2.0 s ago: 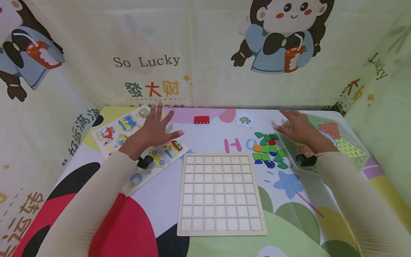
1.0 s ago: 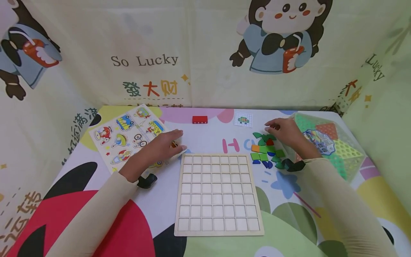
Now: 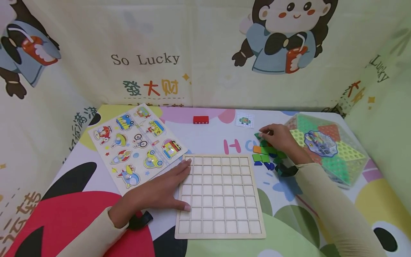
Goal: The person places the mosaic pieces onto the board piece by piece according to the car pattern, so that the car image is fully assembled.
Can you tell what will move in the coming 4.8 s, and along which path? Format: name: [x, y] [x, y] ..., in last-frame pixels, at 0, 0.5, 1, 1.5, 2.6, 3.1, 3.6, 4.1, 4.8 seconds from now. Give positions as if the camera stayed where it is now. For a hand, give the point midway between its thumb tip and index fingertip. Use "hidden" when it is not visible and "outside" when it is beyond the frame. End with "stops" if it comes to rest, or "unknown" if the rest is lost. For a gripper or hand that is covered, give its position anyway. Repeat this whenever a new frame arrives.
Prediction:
dark green quarter-circle tile: [258, 136] [257, 134] [257, 135] [257, 134] [243, 146] [230, 146] [215, 162] [209, 173] [208, 179]
left hand: [191, 188] [188, 197] stops
right hand: [261, 133] [259, 136] [259, 136] [259, 133] [244, 146] [231, 146] [217, 163] [209, 173] [206, 178]

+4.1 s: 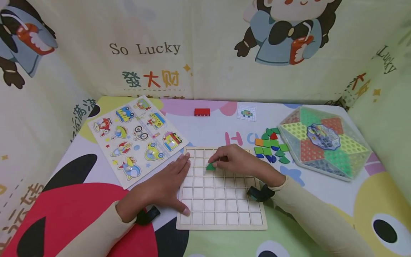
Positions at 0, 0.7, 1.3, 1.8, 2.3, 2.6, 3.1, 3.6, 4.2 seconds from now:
right hand: [210, 167] [208, 172] [208, 172] [209, 167] [217, 161] [228, 157] [248, 149] [261, 146] [259, 151]

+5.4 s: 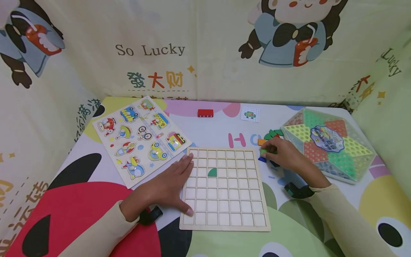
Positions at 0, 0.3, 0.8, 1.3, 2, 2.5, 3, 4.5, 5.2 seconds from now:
light green square tile: [263, 152] [262, 152] [260, 153] [253, 154] [240, 159] [233, 163] [226, 170] [222, 172] [222, 172]
right hand: [264, 153] [263, 154] [262, 152] [255, 152] [241, 157] [233, 162] [225, 169] [220, 171] [226, 166]

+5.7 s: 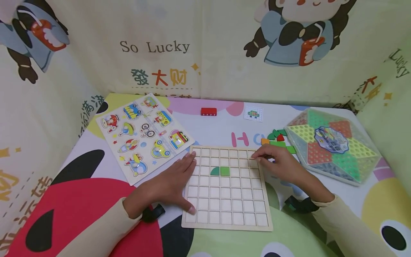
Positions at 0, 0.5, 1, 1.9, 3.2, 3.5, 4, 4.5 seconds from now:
dark green quarter-circle tile: [291, 162] [291, 162] [291, 162] [290, 165] [290, 165] [290, 165] [289, 164] [281, 164]
right hand: [256, 160] [270, 160] [292, 160] [290, 167] [292, 165] [292, 164] [292, 166] [283, 165]

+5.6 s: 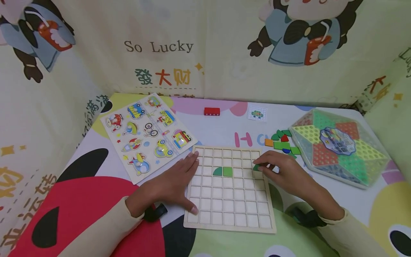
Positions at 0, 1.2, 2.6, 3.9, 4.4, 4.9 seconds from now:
dark green quarter-circle tile: [258, 168] [237, 174] stops
right hand: [258, 170] [236, 173] [239, 167] [268, 143] [280, 133] [282, 132]

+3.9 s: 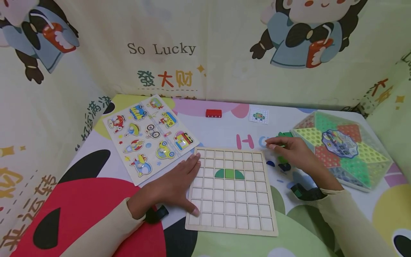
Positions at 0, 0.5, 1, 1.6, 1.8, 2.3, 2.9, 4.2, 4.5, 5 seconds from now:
dark green quarter-circle tile: [277, 139] [277, 139] [277, 139] [270, 138] [270, 138] [270, 138] [269, 135] [234, 147] [227, 153] [217, 163]
right hand: [269, 145] [282, 135] [284, 134] [275, 134] [274, 136] [272, 138] [273, 135] [235, 149] [228, 153] [217, 165]

